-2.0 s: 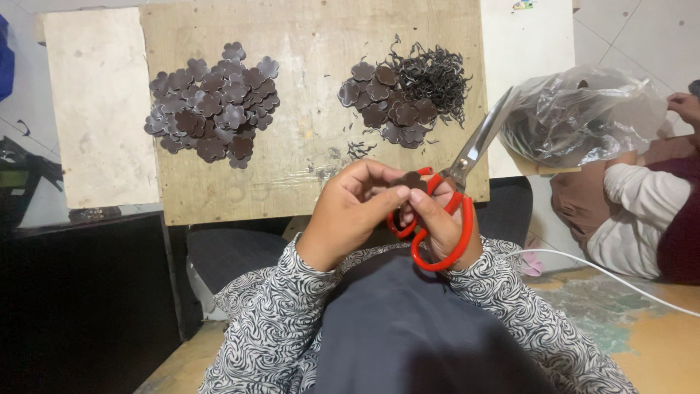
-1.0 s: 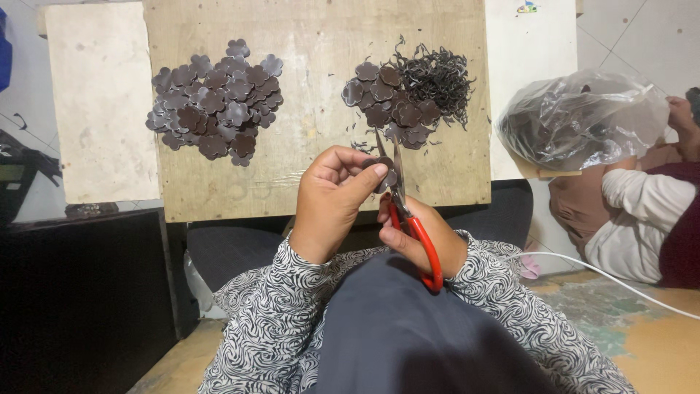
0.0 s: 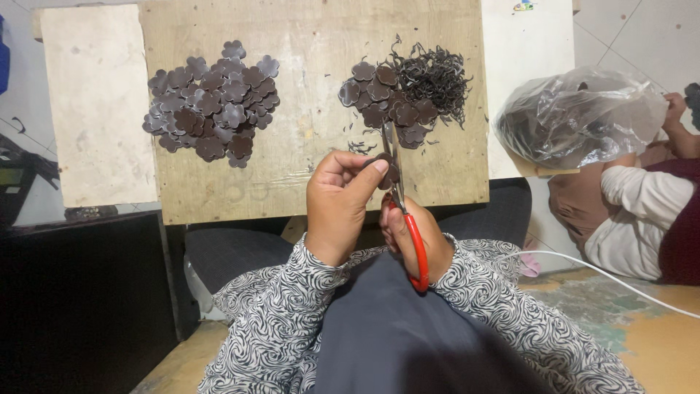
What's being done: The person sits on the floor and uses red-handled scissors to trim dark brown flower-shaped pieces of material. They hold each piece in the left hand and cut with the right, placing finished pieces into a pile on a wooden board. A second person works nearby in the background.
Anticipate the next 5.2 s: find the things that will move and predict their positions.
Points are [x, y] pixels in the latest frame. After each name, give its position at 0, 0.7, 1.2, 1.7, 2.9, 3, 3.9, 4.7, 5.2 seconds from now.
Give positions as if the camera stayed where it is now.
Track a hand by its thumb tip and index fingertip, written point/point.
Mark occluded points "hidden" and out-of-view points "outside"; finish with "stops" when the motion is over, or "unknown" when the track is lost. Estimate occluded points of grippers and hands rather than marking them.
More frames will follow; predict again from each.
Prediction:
dark brown flower-shaped piece: [384, 171] [367, 169] [361, 161] [360, 160] [362, 163] [362, 164] [366, 166] [371, 175] [372, 174]
left hand: [380, 167]/[371, 164] [373, 170]/[371, 148] [366, 170]/[353, 130] [364, 169]/[350, 140] [366, 171]/[352, 148] [365, 172]/[350, 147] [365, 175]/[350, 148] [372, 179]/[368, 175] [374, 178]/[372, 175]
right hand: [394, 210]/[386, 226] [392, 214]/[386, 222] [385, 220]/[384, 222] [385, 222]/[382, 225] [390, 220]/[389, 232] [390, 221]/[390, 232] [389, 229]/[388, 233] [399, 229]/[370, 217] [398, 221]/[381, 227]

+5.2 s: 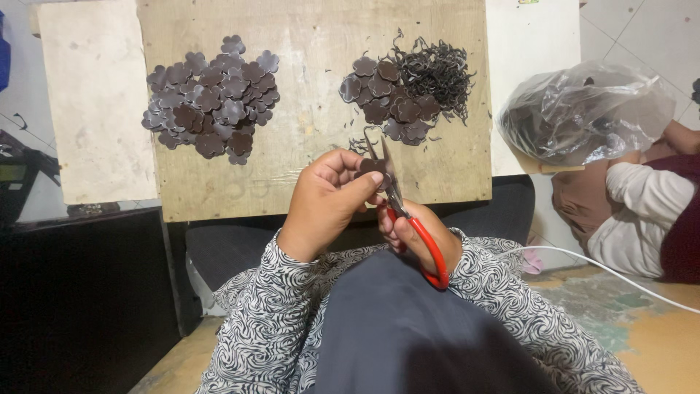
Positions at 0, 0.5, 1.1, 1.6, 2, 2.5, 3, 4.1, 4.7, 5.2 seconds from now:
dark brown flower-shaped piece: [373, 172] [376, 174] [373, 174] [379, 175] [387, 181] [388, 182] [383, 176] [373, 177] [372, 176] [361, 169]
left hand: [374, 175]/[372, 172] [378, 178]/[378, 175] [373, 175]/[371, 172] [379, 178]/[377, 173] [380, 179]/[377, 176] [380, 177]/[376, 174] [376, 173]/[370, 170] [366, 167]/[364, 164] [366, 165]/[364, 161] [360, 165]/[353, 149]

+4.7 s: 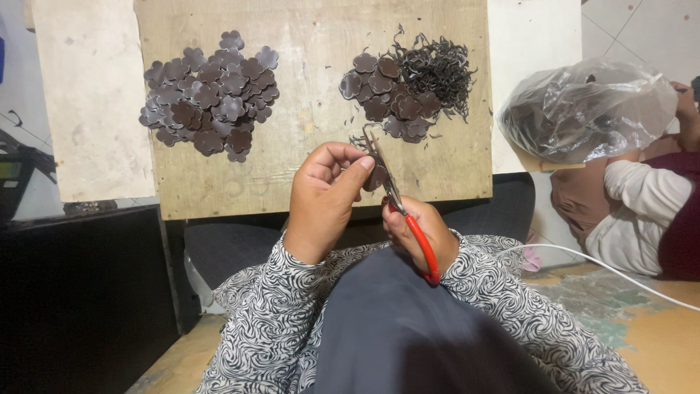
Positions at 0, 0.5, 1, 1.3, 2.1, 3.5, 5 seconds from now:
red-handled scissors: [395, 201] [393, 201] [392, 202] [391, 203] [401, 180] [399, 151] [398, 112]
dark brown flower-shaped piece: [373, 173] [363, 166] [355, 165] [349, 162] [344, 164] hidden hidden
left hand: [367, 162]/[365, 158] [361, 162]/[354, 145] [357, 161]/[345, 145] [355, 159]/[337, 135] [341, 155]/[340, 143] [346, 154]/[295, 118] [386, 115]/[367, 87]
right hand: [391, 216]/[389, 227] [388, 215]/[391, 229] [385, 215]/[389, 229] [382, 215]/[387, 229] [393, 192]/[400, 205] [393, 164]/[412, 149] [395, 126]/[412, 110]

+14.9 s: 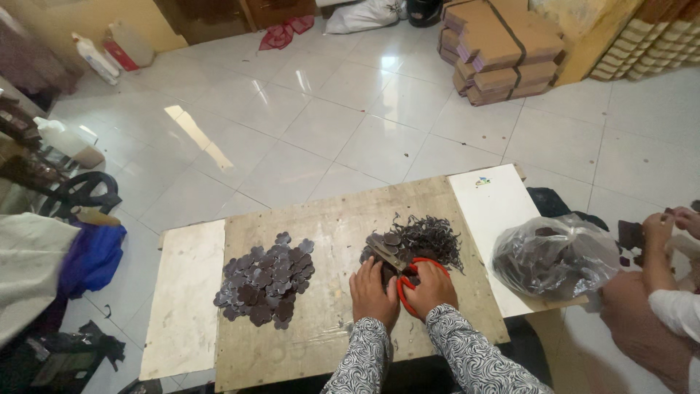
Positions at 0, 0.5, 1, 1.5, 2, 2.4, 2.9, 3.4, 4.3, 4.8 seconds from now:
red-handled scissors: [402, 267] [403, 267] [403, 266] [403, 267] [403, 267] [403, 267] [403, 268] [406, 269] [411, 284] [438, 294]
left hand: [393, 279]/[377, 261] [393, 277]/[377, 260] [394, 279]/[377, 261] [394, 278]/[377, 261] [393, 278]/[378, 260] [393, 278]/[377, 261] [394, 277]/[377, 260] [391, 277]/[376, 260] [386, 276]/[364, 249] [374, 292]/[366, 260]
right hand: [403, 280]/[415, 266] [403, 280]/[415, 268] [404, 281]/[416, 269] [404, 280]/[416, 269] [404, 280]/[415, 267] [404, 281]/[416, 268] [404, 280]/[416, 265] [403, 279]/[414, 266] [408, 294]/[421, 279] [422, 306]/[426, 300]

